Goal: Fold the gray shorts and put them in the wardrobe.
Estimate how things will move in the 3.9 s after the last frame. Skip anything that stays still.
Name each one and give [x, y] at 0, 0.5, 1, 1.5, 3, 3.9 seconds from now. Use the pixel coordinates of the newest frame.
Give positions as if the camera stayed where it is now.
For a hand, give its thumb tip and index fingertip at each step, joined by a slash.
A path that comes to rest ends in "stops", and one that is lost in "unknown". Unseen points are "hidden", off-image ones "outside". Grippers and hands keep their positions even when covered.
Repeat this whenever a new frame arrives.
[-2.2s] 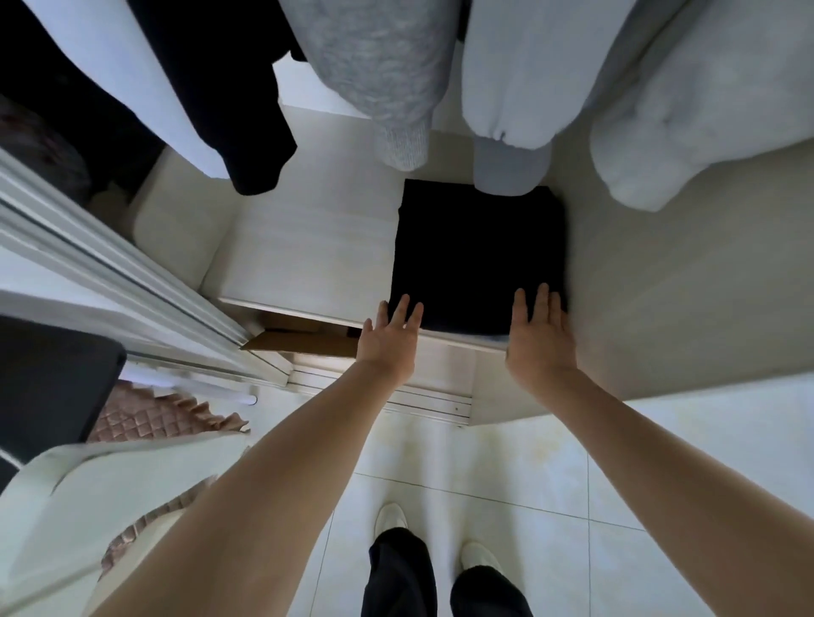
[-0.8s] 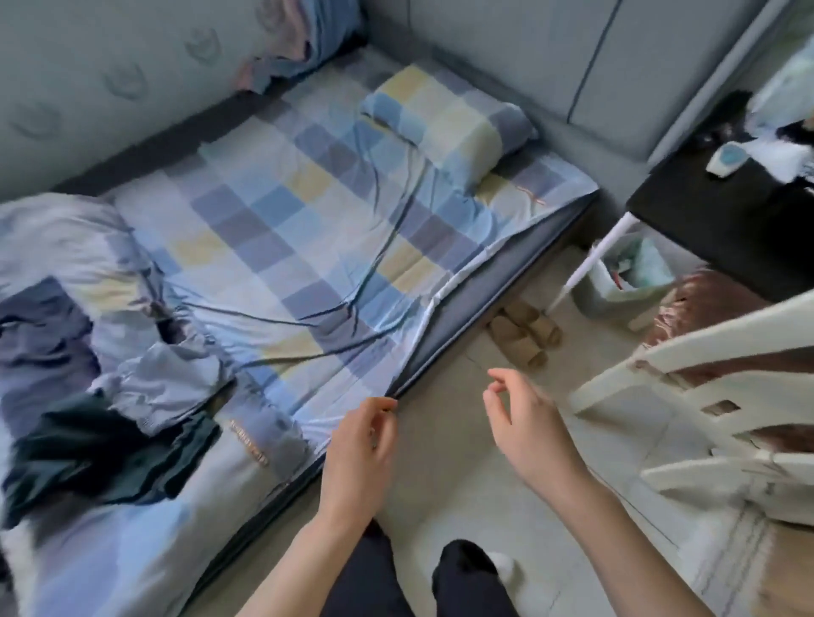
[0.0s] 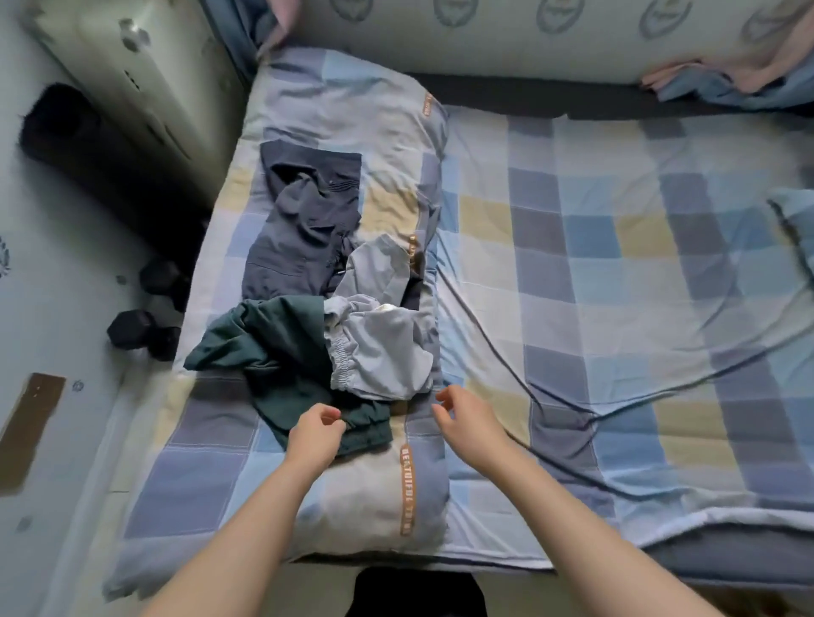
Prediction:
light gray drawstring shorts: [378, 328] [372, 329] [377, 329] [421, 329] outside outside
left hand: [338, 424]/[340, 417] [348, 374]/[328, 372] [346, 370]/[345, 374] [374, 290]/[361, 282] unknown
right hand: [434, 403]/[438, 403] [395, 360]/[419, 353] [421, 349]/[420, 359] [485, 314]/[492, 320] outside outside

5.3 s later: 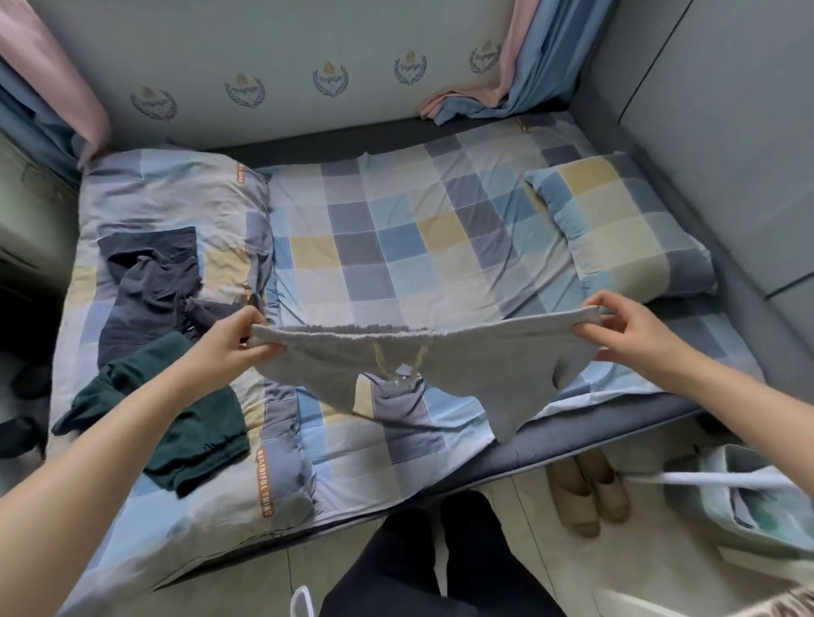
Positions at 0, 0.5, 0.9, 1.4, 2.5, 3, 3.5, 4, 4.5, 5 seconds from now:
light gray drawstring shorts: [439, 363] [462, 403] [450, 396] [429, 381] [414, 357] [429, 356] [413, 363] [411, 356] [407, 360] [383, 369]
left hand: [282, 350]/[263, 343] [348, 372]/[333, 359] [359, 357]/[357, 346] [348, 322]/[338, 311] [410, 425]/[415, 424] [401, 309]/[406, 308] [461, 390]/[471, 379] [485, 374]/[484, 377] [474, 401]/[472, 392] [368, 433]/[371, 435]
right hand: [577, 328]/[582, 323] [582, 311]/[572, 301] [510, 319]/[504, 317] [482, 286]/[481, 286] [442, 382]/[424, 375] [435, 393]/[418, 373] [509, 379]/[525, 368] [497, 392]/[485, 386] [461, 301]/[465, 302] [397, 287]/[398, 293]

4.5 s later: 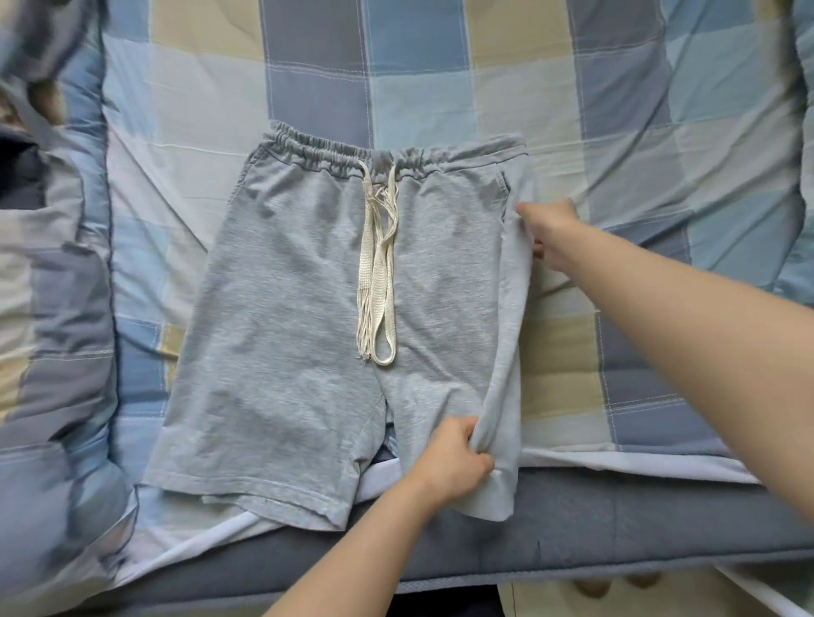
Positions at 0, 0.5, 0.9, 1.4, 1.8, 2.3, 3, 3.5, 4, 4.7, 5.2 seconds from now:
light gray drawstring shorts: [356, 324] [299, 339] [273, 337] [261, 329] [282, 322] [289, 320] [342, 352] [332, 350] [338, 345] [341, 352] [337, 355]
left hand: [480, 460]/[482, 453] [229, 476]/[235, 481] [148, 471]/[150, 477] [161, 463]/[148, 458] [159, 453]/[145, 464] [158, 461]/[157, 466] [248, 566]/[241, 553] [431, 501]/[410, 494] [447, 521]/[436, 506] [268, 505]/[255, 531] [260, 535]/[260, 503]
right hand: [514, 205]/[523, 208] [366, 137]/[365, 155] [250, 119]/[267, 136] [307, 263]/[306, 257] [325, 466]/[334, 476] [329, 501]/[325, 496] [465, 546]/[467, 563] [424, 432]/[430, 413] [494, 398]/[483, 396] [439, 398]/[441, 415] [428, 412]/[443, 412]

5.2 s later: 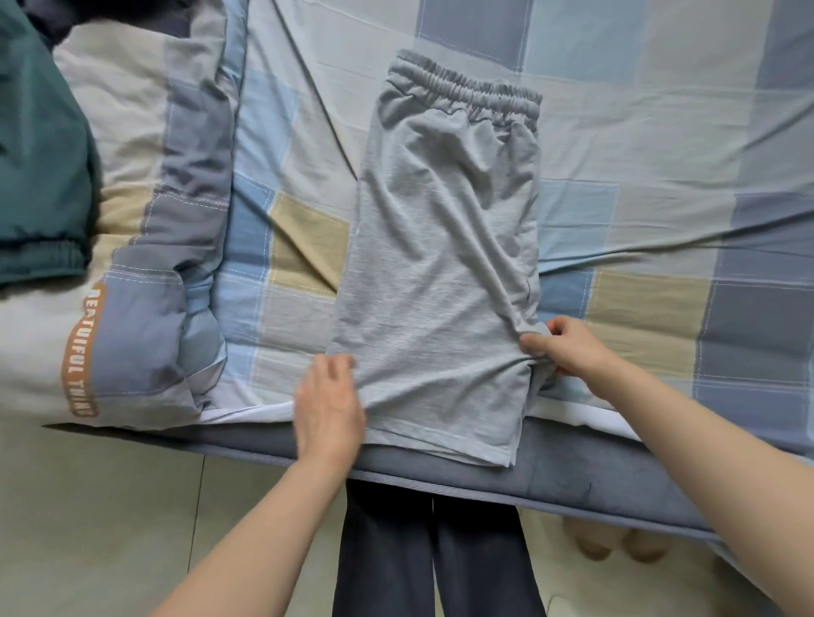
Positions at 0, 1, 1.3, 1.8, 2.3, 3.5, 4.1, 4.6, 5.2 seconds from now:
light gray drawstring shorts: [443, 261] [431, 260] [437, 258] [451, 208] [446, 255] [439, 269] [437, 273] [456, 346] hidden
left hand: [343, 407]/[348, 380] [312, 408]/[336, 400] [326, 349]/[375, 341] [364, 253]/[363, 280] [324, 338]/[323, 310] [335, 240]/[361, 271] [355, 251]/[342, 259] [345, 313]/[352, 355] unknown
right hand: [521, 338]/[537, 341] [481, 381]/[450, 363] [466, 373]/[439, 347] [520, 277]/[502, 296] [568, 326]/[573, 308] [535, 281]/[521, 292] [528, 260]/[531, 265] [568, 330]/[552, 342] unknown

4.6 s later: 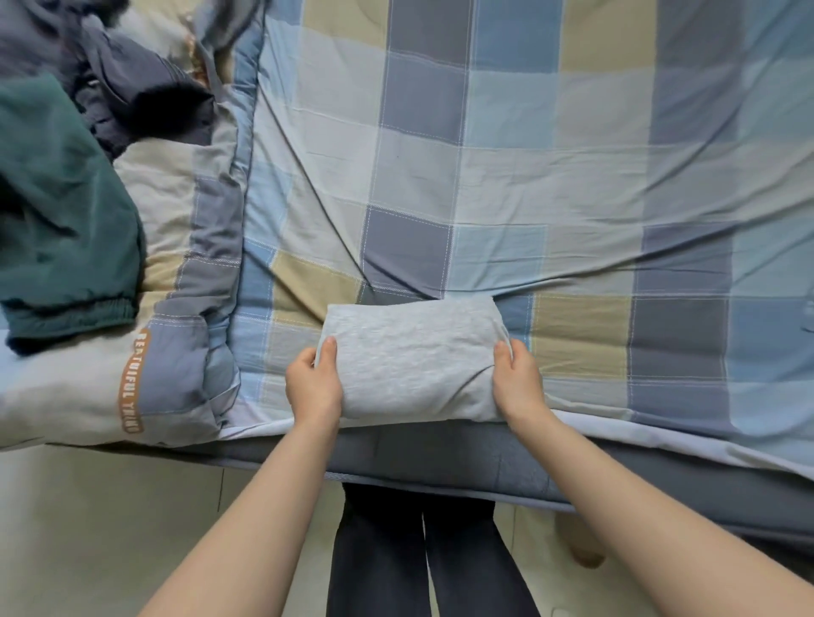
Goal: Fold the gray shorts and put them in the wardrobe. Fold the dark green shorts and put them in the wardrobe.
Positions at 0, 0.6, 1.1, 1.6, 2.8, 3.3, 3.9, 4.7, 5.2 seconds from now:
light gray drawstring shorts: [413, 360] hidden hidden hidden hidden outside outside outside hidden

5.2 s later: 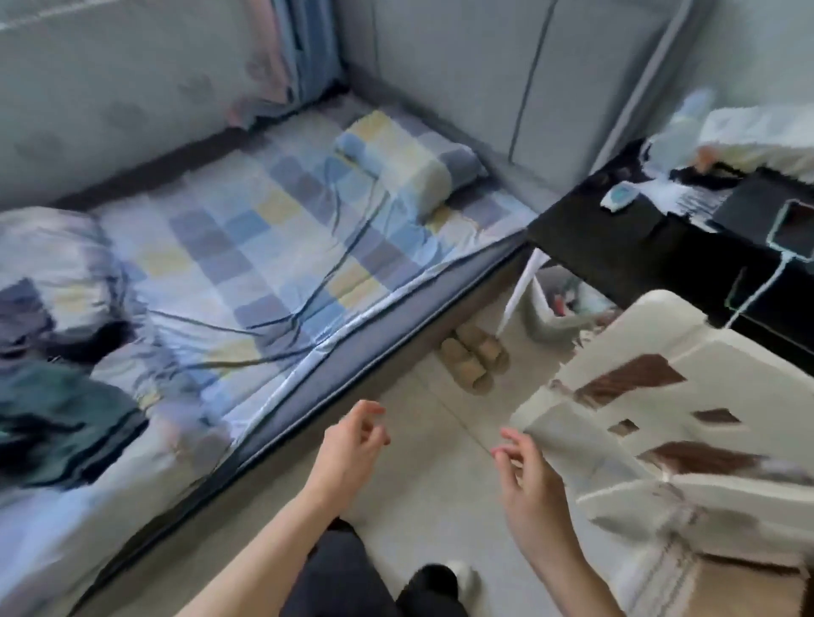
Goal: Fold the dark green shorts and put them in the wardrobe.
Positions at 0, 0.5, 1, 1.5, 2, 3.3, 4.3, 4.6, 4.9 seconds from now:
dark green shorts: [61, 426] [61, 426] [61, 426] [61, 426] [55, 430] [121, 344] [232, 285] [234, 270] [230, 235]
left hand: [378, 428]/[389, 418] [53, 510]/[66, 492] [30, 499]/[36, 497] [88, 463]/[70, 464] [85, 478]/[79, 473] outside [84, 266]/[80, 252] [77, 244]/[64, 219] [85, 220]/[71, 190]
right hand: [500, 451]/[494, 433] [171, 420]/[174, 410] [91, 410]/[102, 405] [134, 423]/[108, 411] [121, 426]/[117, 429] [36, 244]/outside [285, 183]/[294, 191] [289, 156]/[297, 161] [284, 141]/[272, 144]

